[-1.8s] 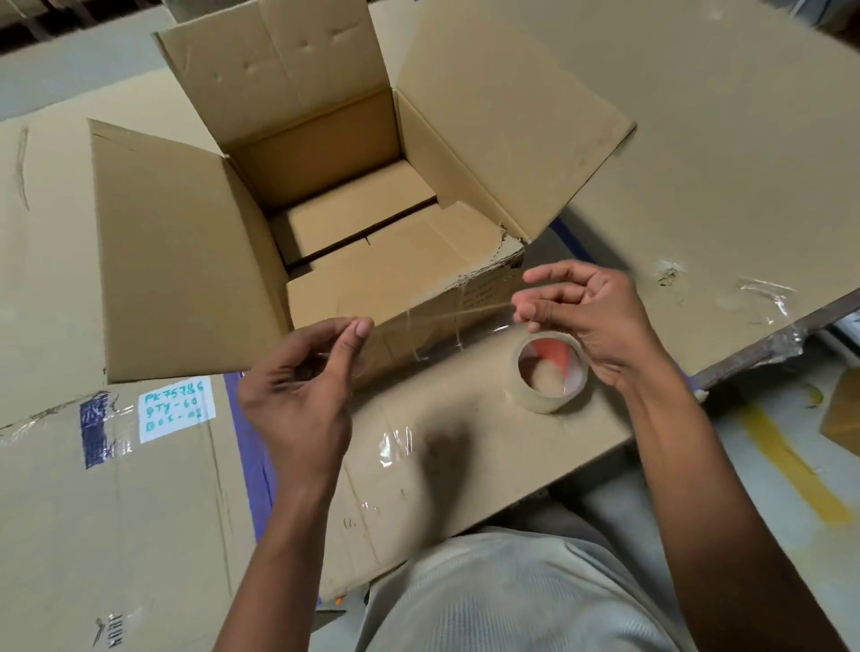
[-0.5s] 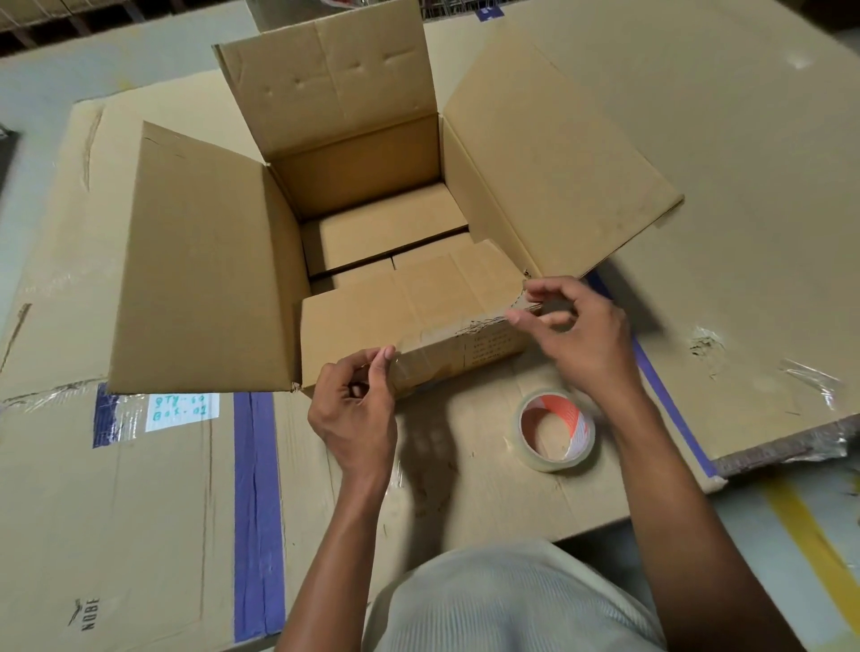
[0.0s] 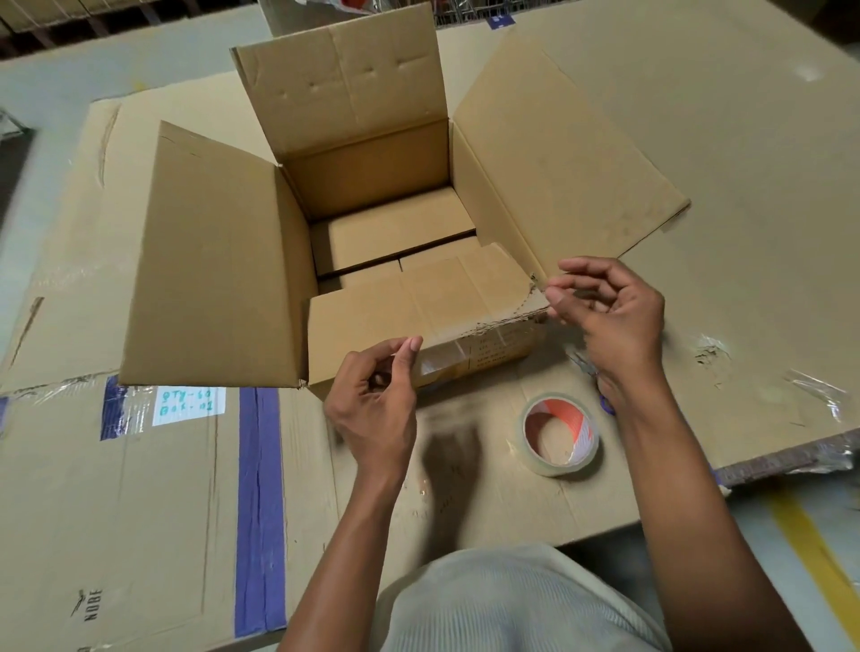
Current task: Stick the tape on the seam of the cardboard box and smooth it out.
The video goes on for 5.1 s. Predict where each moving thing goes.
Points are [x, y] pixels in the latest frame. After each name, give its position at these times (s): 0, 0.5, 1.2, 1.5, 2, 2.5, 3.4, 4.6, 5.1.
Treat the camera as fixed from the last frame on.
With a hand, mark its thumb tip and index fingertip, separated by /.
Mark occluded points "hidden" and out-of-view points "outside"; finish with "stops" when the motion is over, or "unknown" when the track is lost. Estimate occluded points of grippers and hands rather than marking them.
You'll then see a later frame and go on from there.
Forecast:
strip of clear tape: [484, 323] [480, 328] [467, 330] [487, 323] [473, 332] [469, 335] [453, 344] [456, 342] [432, 344]
left hand: [410, 343]/[402, 340] [414, 345]/[404, 350] [388, 348]/[343, 327] [459, 343]/[470, 311] [440, 349]/[440, 325] [418, 354]/[423, 331] [417, 355]/[425, 336] [413, 359]/[425, 338] [405, 353]/[420, 336]
right hand: [549, 295]/[565, 266] [535, 304]/[547, 278] [581, 308]/[549, 282] [520, 323]/[516, 305] [554, 311]/[535, 295] [549, 327]/[535, 298] [514, 341]/[489, 310] [497, 343]/[495, 321] [429, 354]/[428, 334]

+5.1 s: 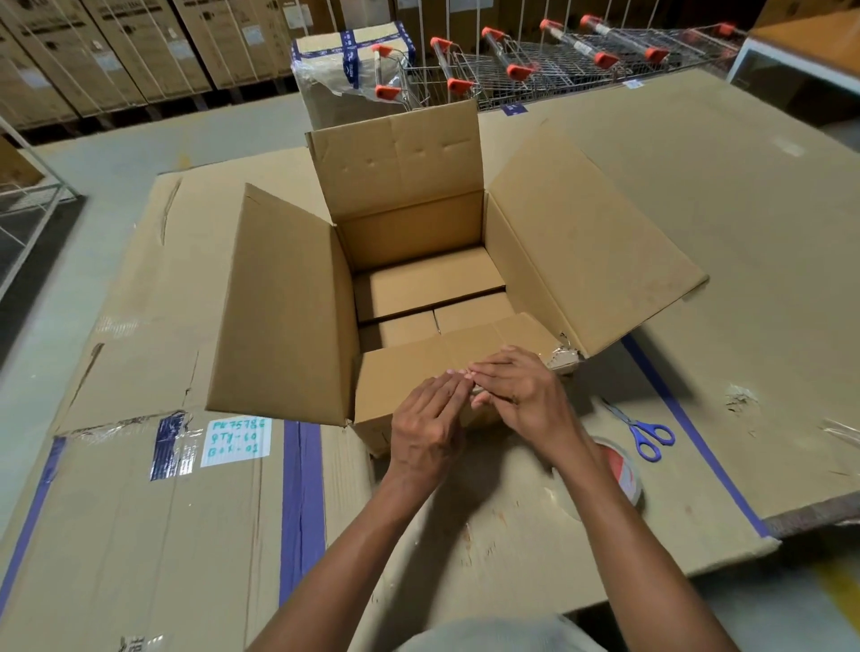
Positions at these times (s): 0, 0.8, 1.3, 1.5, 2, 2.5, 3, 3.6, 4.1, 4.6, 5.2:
strip of clear tape: [477, 387] [515, 376] [462, 397] [485, 391] [497, 386] [496, 387] [493, 389] [512, 381] [498, 388] [493, 392] [501, 385]
left hand: [453, 395]/[465, 380] [427, 399]/[431, 389] [443, 402]/[440, 388] [442, 403]/[443, 386] [435, 411]/[442, 390] [434, 409]/[443, 391] [432, 410]/[439, 391] [510, 392]/[502, 368] [448, 403]/[453, 394] [429, 414]/[447, 393] [454, 394]/[433, 407]
right hand: [474, 396]/[472, 378] [447, 409]/[443, 392] [467, 394]/[465, 381] [511, 380]/[509, 369] [572, 349]/[567, 353] [571, 364]/[555, 357] [558, 387]/[542, 364] [545, 377]/[535, 365] [558, 382]/[538, 371] [548, 384]/[537, 370] [591, 385]/[567, 351]

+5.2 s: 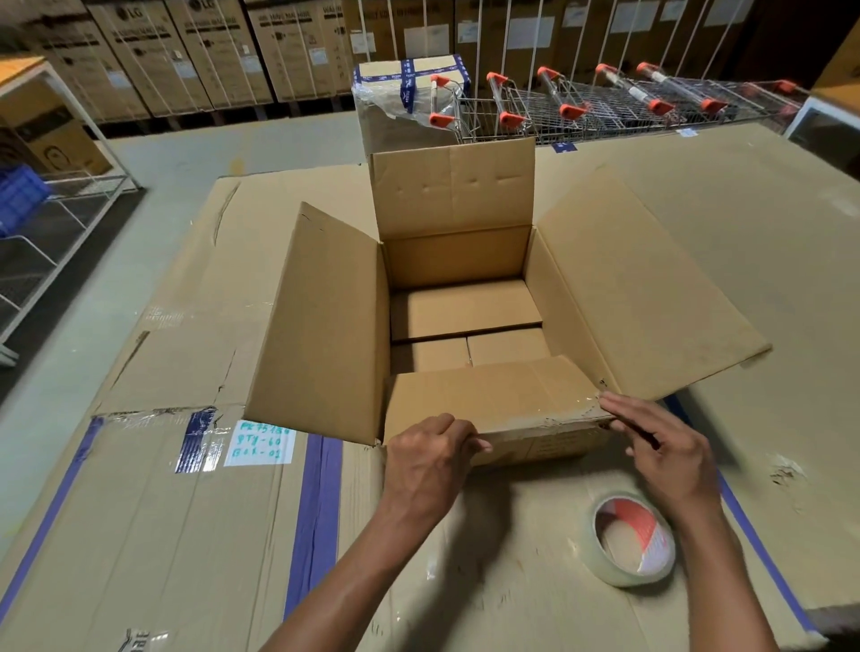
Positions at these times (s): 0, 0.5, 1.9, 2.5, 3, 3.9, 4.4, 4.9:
left hand: [487, 429]/[464, 438] [479, 429]/[466, 443] [485, 430]/[466, 443] [485, 430]/[465, 435] [480, 432]/[464, 435] [464, 354]/[446, 370] [475, 340]/[434, 335] [471, 328]/[432, 327]
right hand: [627, 436]/[607, 398] [643, 425]/[620, 405] [592, 378]/[593, 428] [591, 391]/[596, 417] [601, 394]/[589, 428] [602, 388]/[607, 426] [559, 433]/[570, 402] [578, 432]/[593, 394]

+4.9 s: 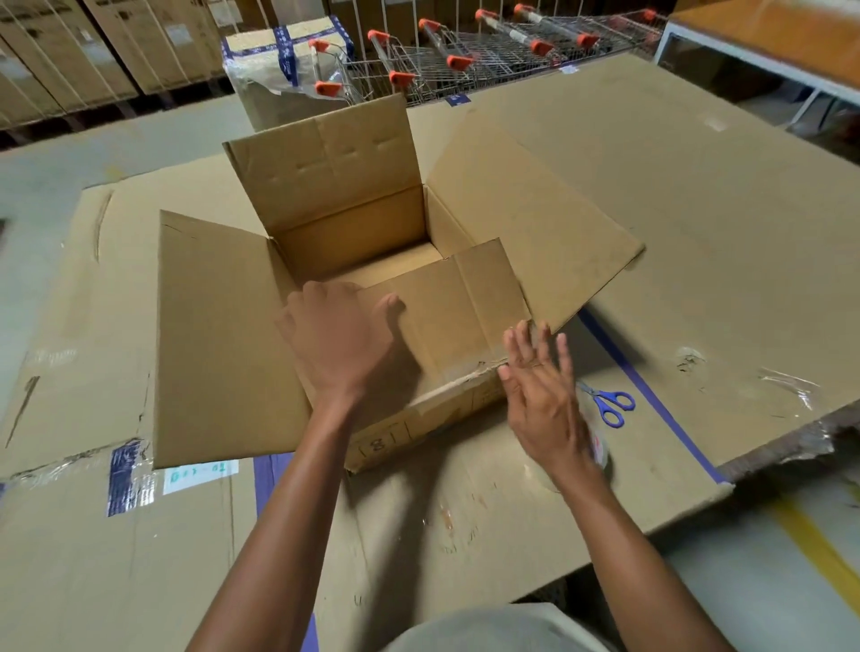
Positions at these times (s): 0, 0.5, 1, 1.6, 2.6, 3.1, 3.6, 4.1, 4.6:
strip of clear tape: [464, 379] [468, 373] [471, 363] [461, 372] [489, 358] [462, 374] [461, 377] [460, 375] [469, 380]
left hand: [385, 291]/[348, 299] [380, 305]/[355, 316] [385, 318]/[370, 351] [373, 292]/[346, 301] [379, 294]/[348, 298] stops
right hand: [506, 367]/[514, 329] [510, 360]/[556, 321] [440, 422]/[478, 364] [453, 398]/[463, 353] [420, 396]/[435, 389] [508, 328]/[516, 347] [527, 315]/[510, 352] [531, 312]/[517, 334] [533, 325]/[514, 364]

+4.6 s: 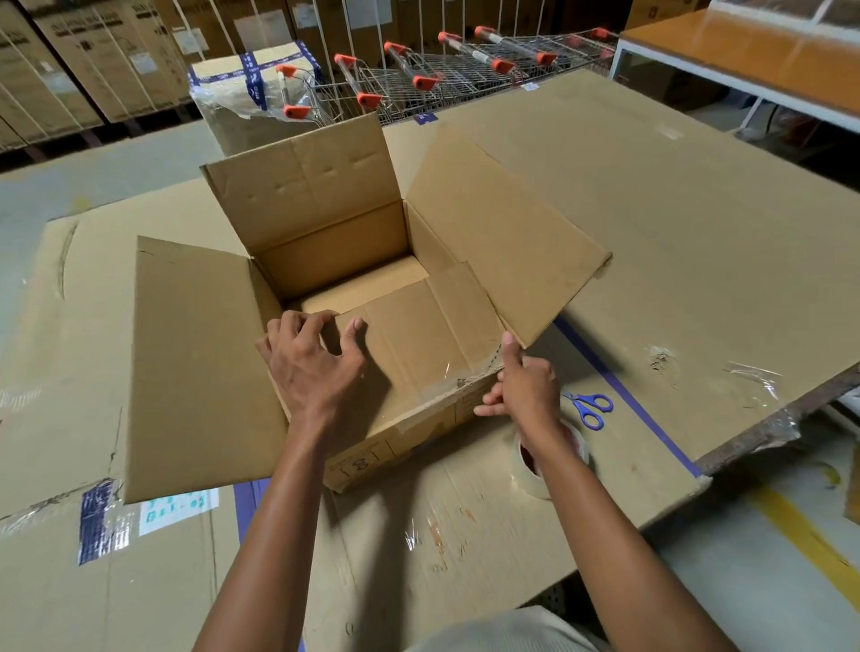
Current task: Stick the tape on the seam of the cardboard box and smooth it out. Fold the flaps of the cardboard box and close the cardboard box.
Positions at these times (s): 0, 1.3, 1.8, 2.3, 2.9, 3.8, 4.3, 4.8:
brown cardboard box: [376, 320] [371, 318] [376, 316] [375, 319] [376, 319] [370, 310] stops
strip of clear tape: [450, 394] [462, 374] [470, 378] [471, 379] [462, 387] [455, 390] [448, 386] [442, 382]
left hand: [355, 319]/[328, 322] [427, 365]/[410, 350] [447, 396]/[440, 385] [446, 398]/[440, 389] [435, 369]/[436, 380] [307, 263]/[280, 204] unknown
right hand: [509, 335]/[493, 375] [500, 367]/[506, 344] [524, 353]/[506, 353] [514, 366]/[506, 361] [494, 380]/[495, 364] [497, 364]/[487, 367] unknown

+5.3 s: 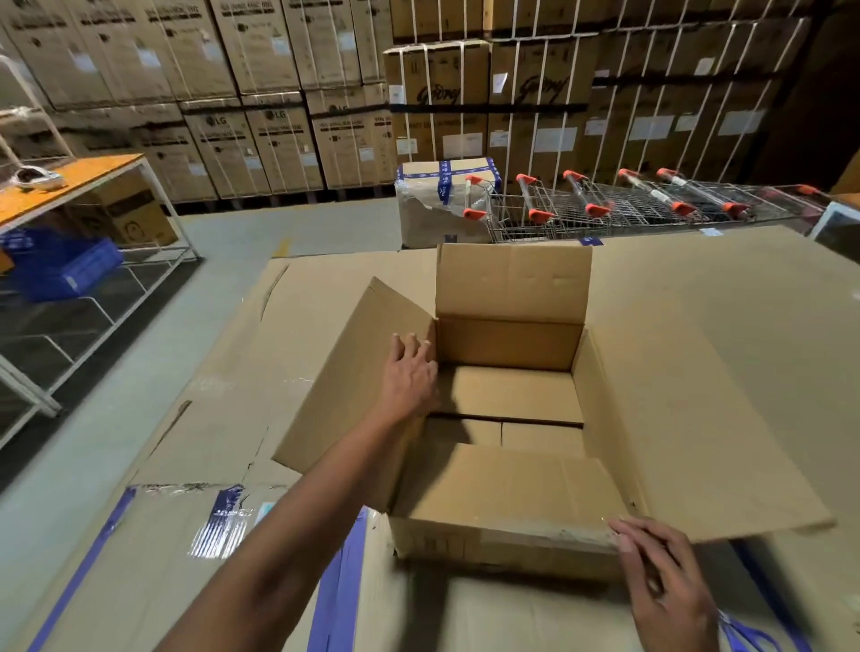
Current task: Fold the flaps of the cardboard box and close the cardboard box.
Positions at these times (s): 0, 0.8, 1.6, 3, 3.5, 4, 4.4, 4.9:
brown cardboard box: [501, 421] [508, 429] [514, 433] [519, 441] [512, 438] stops
left hand: [435, 388]/[426, 369] [363, 485]/[313, 470] [396, 471]/[330, 443] [437, 509]/[437, 537] [370, 531]/[363, 525] [396, 518]/[341, 508] [293, 509]/[281, 502] [302, 511]/[316, 497]
right hand: [620, 545]/[605, 530] [628, 550]/[614, 529] [634, 554]/[615, 527] [744, 563]/[695, 521] [805, 572]/[674, 588] [747, 560]/[668, 580] [778, 562]/[677, 565] [772, 550]/[682, 544]

